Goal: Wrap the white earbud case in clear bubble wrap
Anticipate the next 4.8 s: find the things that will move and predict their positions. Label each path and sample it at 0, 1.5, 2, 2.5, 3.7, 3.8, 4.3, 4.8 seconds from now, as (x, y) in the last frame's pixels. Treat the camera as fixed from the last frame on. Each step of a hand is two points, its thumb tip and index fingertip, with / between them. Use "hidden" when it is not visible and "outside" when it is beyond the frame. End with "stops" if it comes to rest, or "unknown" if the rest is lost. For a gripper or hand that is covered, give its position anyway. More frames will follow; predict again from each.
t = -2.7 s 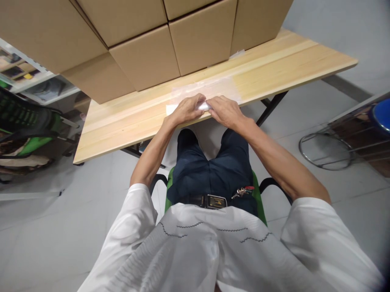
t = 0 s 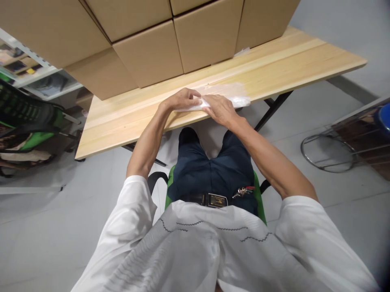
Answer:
left hand: (198, 103)/(200, 101) (183, 107)/(187, 106) (167, 105)/(170, 102) (201, 111)/(211, 102) (205, 108)/(210, 104) (205, 108)/(211, 104) (209, 104)/(206, 104) (209, 100)/(205, 104)
right hand: (196, 111)/(196, 98) (198, 110)/(197, 99) (199, 110)/(198, 100) (202, 110)/(201, 92) (208, 114)/(205, 103) (209, 113)/(206, 103) (213, 107)/(210, 102) (221, 97)/(218, 93)

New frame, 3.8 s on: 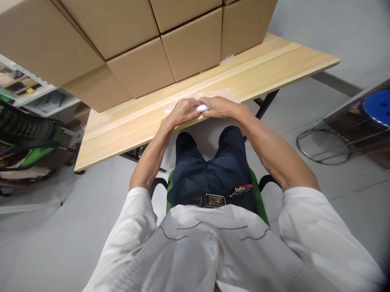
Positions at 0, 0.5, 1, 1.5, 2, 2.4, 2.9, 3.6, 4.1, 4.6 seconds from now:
clear bubble wrap around white earbud case: (202, 105) (203, 103) (204, 104) (201, 105) (201, 104) (201, 98) (201, 99) (195, 99) (206, 100) (204, 98)
left hand: (197, 113)/(202, 108) (200, 109)/(198, 109) (200, 105)/(197, 109) (201, 110)/(201, 103) (201, 107)/(200, 109) (199, 95)/(193, 103) (200, 92)/(194, 99) (177, 96)/(175, 89) (195, 104)/(202, 97) (197, 101)/(202, 95)
right hand: (202, 117)/(198, 108) (204, 111)/(202, 107) (212, 101)/(209, 98) (199, 113)/(193, 107) (199, 107)/(195, 102) (201, 94)/(201, 98) (201, 91)/(203, 94) (205, 92)/(208, 95) (210, 99)/(208, 96) (207, 102)/(205, 96)

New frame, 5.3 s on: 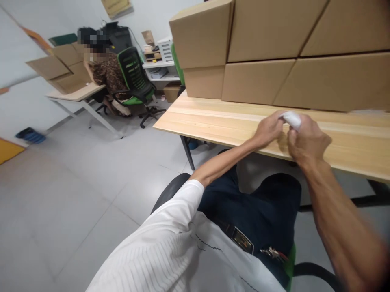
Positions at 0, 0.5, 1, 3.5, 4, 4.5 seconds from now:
clear bubble wrap around white earbud case: (291, 120) (272, 113) (256, 121) (267, 131) (278, 135) (278, 137)
left hand: (279, 118)/(294, 116) (268, 117)/(279, 116) unknown
right hand: (288, 128)/(294, 115) (271, 122)/(279, 109) (259, 131)/(260, 117) (280, 127)/(275, 133) (284, 132)/(275, 135) (287, 136)/(281, 133)

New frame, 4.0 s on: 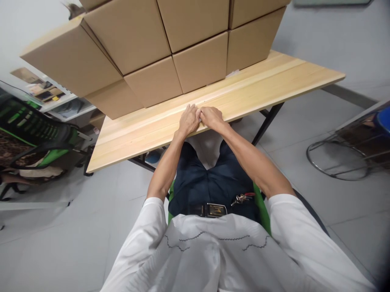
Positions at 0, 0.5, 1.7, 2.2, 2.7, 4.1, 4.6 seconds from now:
right hand: (201, 113)/(199, 117) (205, 115)/(202, 114) (213, 103)/(210, 111) (208, 100)/(207, 110) (209, 98)/(206, 105) (214, 107)/(213, 111) (214, 109)/(214, 113)

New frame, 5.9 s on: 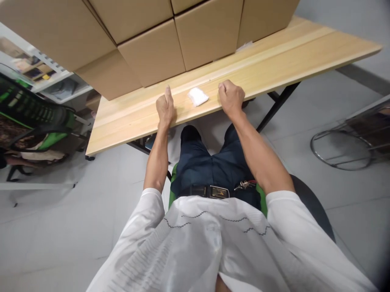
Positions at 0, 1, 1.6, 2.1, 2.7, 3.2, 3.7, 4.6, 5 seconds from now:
clear bubble wrap around white earbud case: (197, 97) (197, 97) (194, 100) (195, 100) (193, 99) (193, 96) (203, 91) (196, 92) (188, 96)
right hand: (222, 80)/(221, 90) (221, 85)/(219, 89) (195, 104)/(196, 93) (198, 104)/(195, 93) (197, 104)/(194, 92) (195, 102)/(193, 89) (203, 80)/(201, 80) unknown

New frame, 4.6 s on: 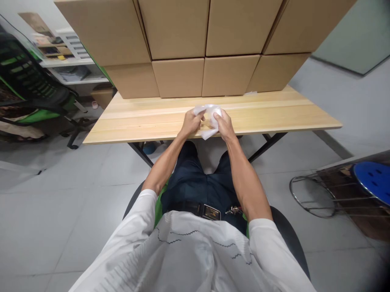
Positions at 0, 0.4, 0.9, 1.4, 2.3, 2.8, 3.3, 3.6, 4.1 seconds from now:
clear bubble wrap around white earbud case: (211, 116) (204, 117) (206, 118) (207, 110) (198, 115) (195, 114) (194, 116) (173, 107) (172, 110)
left hand: (209, 107)/(205, 119) (194, 96)/(191, 115) (183, 93)/(186, 112) (215, 117)/(209, 114) (207, 113)/(200, 118) (202, 114)/(195, 117) (197, 108)/(191, 114) (177, 94)/(176, 107) (183, 107)/(177, 113)

